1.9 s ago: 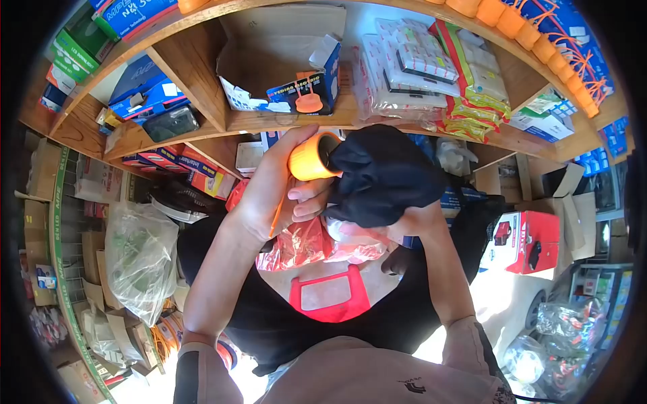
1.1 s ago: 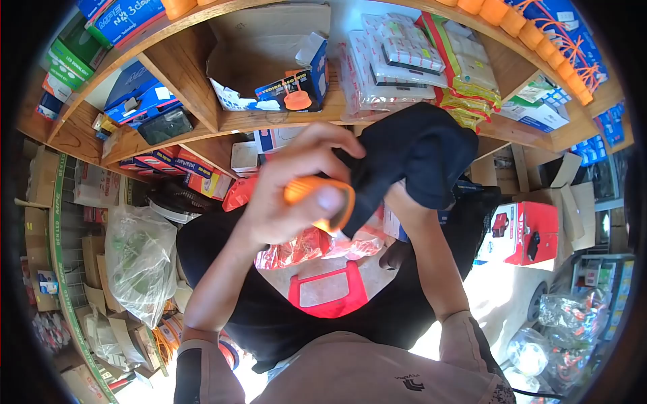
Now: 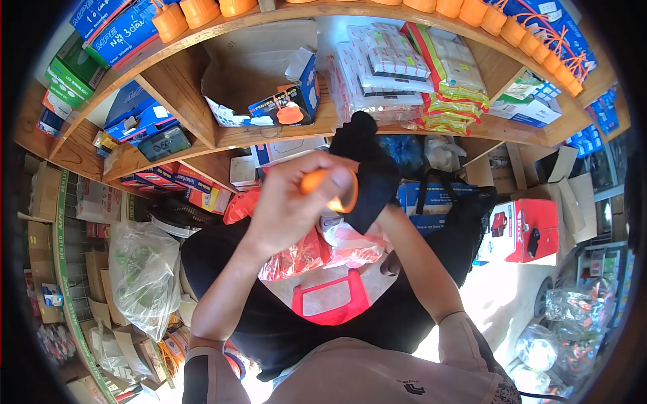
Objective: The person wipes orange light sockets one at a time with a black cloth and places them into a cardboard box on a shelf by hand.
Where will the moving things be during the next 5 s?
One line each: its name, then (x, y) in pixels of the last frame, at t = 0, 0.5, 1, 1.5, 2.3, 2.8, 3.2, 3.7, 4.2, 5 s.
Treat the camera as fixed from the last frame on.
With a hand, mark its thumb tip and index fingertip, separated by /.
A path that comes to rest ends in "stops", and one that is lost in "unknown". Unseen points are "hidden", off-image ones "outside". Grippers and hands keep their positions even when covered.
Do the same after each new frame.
orange light socket with wires: (332, 189) (299, 164) (288, 166) (309, 141) (321, 155) (310, 145) (312, 147) (311, 146) (311, 137) (312, 151)
black cloth: (366, 172) (362, 179) (351, 190) (358, 170) (368, 167) (364, 169) (363, 168) (366, 172) (356, 184) (361, 178)
left hand: (349, 174)/(353, 173) (280, 123)/(309, 159) (293, 148)/(289, 145) (317, 150)/(312, 126) (316, 146)/(324, 174) (312, 156)/(295, 143) (313, 147)/(307, 136) (310, 141)/(305, 144) (316, 158)/(307, 123) (307, 168)/(312, 139)
right hand: (327, 192)/(337, 181) (326, 186)/(337, 171) (296, 183)/(304, 157) (314, 165)/(327, 147) (334, 155)/(334, 141) (324, 161)/(323, 130) (326, 162)/(323, 142) (336, 167)/(334, 153) (315, 170)/(320, 128) (316, 179)/(318, 139)

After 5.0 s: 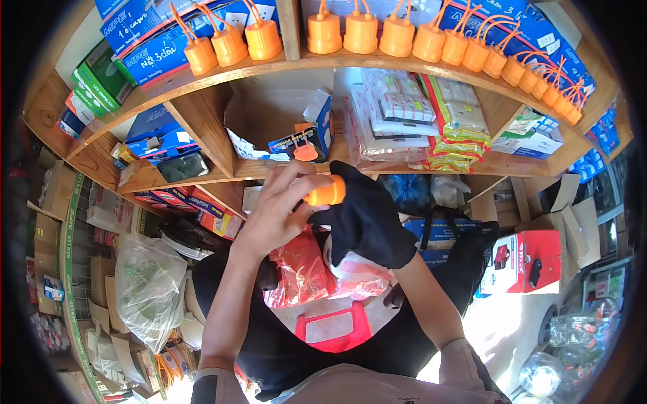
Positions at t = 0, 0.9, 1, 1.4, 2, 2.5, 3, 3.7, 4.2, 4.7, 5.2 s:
orange light socket with wires: (327, 191) (316, 194) (320, 203) (152, 66) (176, 67) stops
orange light socket with wires: hidden hidden hidden hidden hidden hidden hidden (302, 135) (343, 181) (328, 176) (326, 172)
black cloth: (369, 217) (359, 223) (358, 233) (410, 211) (403, 205) (401, 201) (385, 200) (402, 199) (387, 200) (420, 177) (399, 185)
open blue and white cardboard box: (278, 121) (278, 121) (278, 121) (278, 121) (278, 121) (279, 150) (278, 137) (283, 124) stops
left hand: (322, 206)/(327, 181) (298, 216)/(318, 190) (291, 226)/(318, 201) (155, 72)/(145, 47) (254, 121)/(248, 111) (307, 192)/(325, 172) (312, 147)/(311, 129) (316, 139)/(309, 120) (345, 197)/(347, 165) (328, 176)/(335, 159) (324, 166)/(333, 153)
right hand: (329, 217)/(332, 182) (324, 209)/(321, 190) (344, 187)/(312, 182) (409, 167)/(385, 177) (396, 190)/(388, 156) (391, 209)/(384, 184) (364, 200)/(355, 177) (371, 195)/(375, 166) (355, 177)/(351, 163) (404, 157)/(400, 153) (401, 163)/(393, 146)

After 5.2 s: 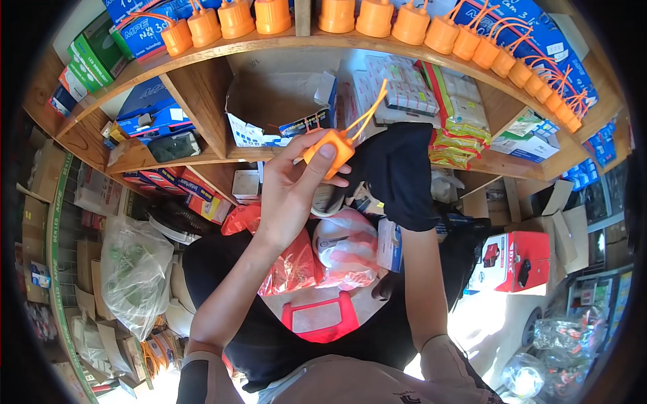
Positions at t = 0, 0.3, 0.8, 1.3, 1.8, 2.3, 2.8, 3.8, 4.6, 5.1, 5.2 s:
orange light socket with wires: (330, 154) (321, 149) (331, 159) (333, 166) (339, 153) (348, 156) (306, 137) (304, 163) (319, 167) (343, 160) (341, 161)
black cloth: (399, 174) (411, 189) (388, 190) (384, 191) (387, 191) (385, 190) (422, 180) (436, 230) (379, 204) (391, 204) (393, 201)
left hand: (330, 147)/(338, 134) (303, 137)/(331, 132) (352, 174)/(340, 130) (333, 151)/(338, 163) (353, 165)/(336, 127) (352, 170)/(360, 142) (315, 142)/(317, 120) (288, 135)/(317, 150) (286, 124)/(330, 157) (339, 150)/(355, 174) (343, 156)/(347, 154)
right hand: (402, 152)/(395, 134) (395, 160)/(388, 138) (352, 175)/(355, 151) (346, 155)/(353, 155) (350, 173)/(359, 152) (361, 168)/(362, 152) (410, 148)/(420, 146) (423, 215)/(425, 201) (344, 180)/(346, 161) (344, 188)/(354, 172) (352, 188)/(363, 176)

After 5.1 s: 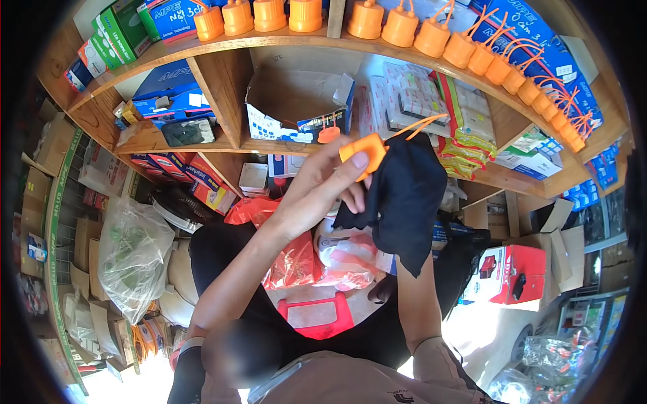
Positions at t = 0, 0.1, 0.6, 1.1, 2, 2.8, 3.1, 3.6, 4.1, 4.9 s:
orange light socket with wires: (363, 156) (362, 156) (373, 166) (355, 142) (351, 150) (331, 140) (336, 154) (355, 151) (359, 165) (391, 196)
black cloth: (404, 200) (405, 198) (431, 192) (400, 190) (399, 195) (412, 194) (383, 198) (402, 196) (420, 190) (435, 207)
left hand: (362, 146)/(372, 170) (365, 151)/(367, 151) (380, 182)/(363, 156) (355, 148)/(355, 131) (359, 156)/(355, 139) (306, 115)/(343, 136) (322, 129)/(351, 153) (353, 148)/(353, 151) (367, 172)/(350, 168) (227, 266)/(207, 129)
right hand: (363, 182)/(373, 168) (368, 183)/(380, 172) (413, 181)/(424, 158) (372, 186)/(369, 153) (365, 183)/(361, 164) (361, 164)/(363, 171) (343, 174)/(342, 171) (377, 149)/(368, 161) (379, 154)/(388, 148) (313, 192)/(324, 177)

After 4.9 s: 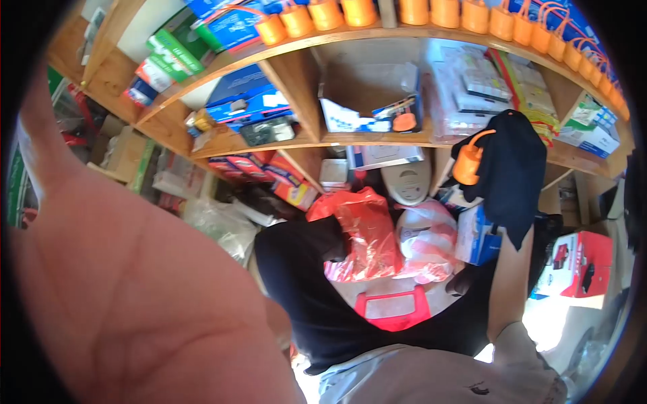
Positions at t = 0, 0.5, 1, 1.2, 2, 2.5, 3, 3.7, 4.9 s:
orange light socket with wires: (467, 165) (471, 168) (464, 166) (459, 166) (438, 145) (435, 156) (415, 159) (422, 151) (408, 147)
black cloth: (508, 172) (510, 186) (512, 177) (503, 172) (467, 174) (467, 168) (464, 174) (491, 150) (458, 160)
left hand: (340, 173)/(316, 80) (61, 329)/(37, 185) (410, 93)/(392, 53) (466, 176)/(464, 157) (446, 132)/(446, 141) (437, 125)/(451, 158) (406, 120)/(427, 175) (427, 138)/(429, 170) (412, 138)/(409, 168)
right hand: (396, 166)/(405, 151) (310, 203)/(312, 180) (471, 174)/(485, 150) (472, 152)/(484, 140) (444, 149)/(439, 135) (445, 164)/(435, 150) (440, 144)/(436, 143) (447, 144)/(444, 145) (417, 148)/(420, 152)

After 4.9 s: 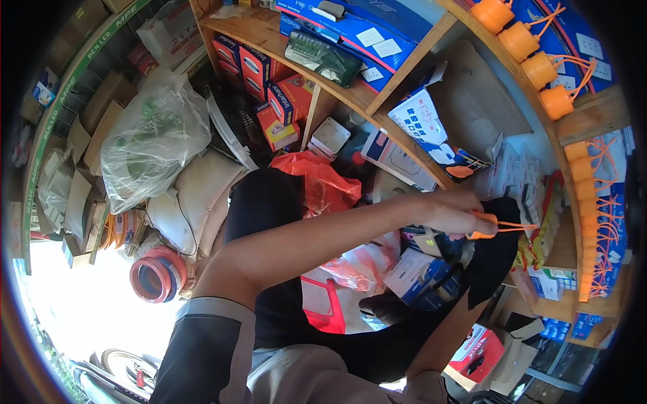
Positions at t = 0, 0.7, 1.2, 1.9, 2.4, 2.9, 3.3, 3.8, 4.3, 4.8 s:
orange light socket with wires: (482, 225) (489, 235) (514, 228) (534, 222) (547, 218) (547, 220) (548, 221) (552, 238) (565, 226) (557, 222)
black cloth: (491, 255) (480, 222) (495, 255) (508, 239) (527, 250) (553, 265) hidden hidden hidden (511, 263)
right hand: (469, 217)/(466, 219) (480, 234)/(496, 225) (490, 225)/(515, 217) (521, 193)/(534, 181) (568, 210)/(558, 187) (558, 236)/(568, 230) unknown

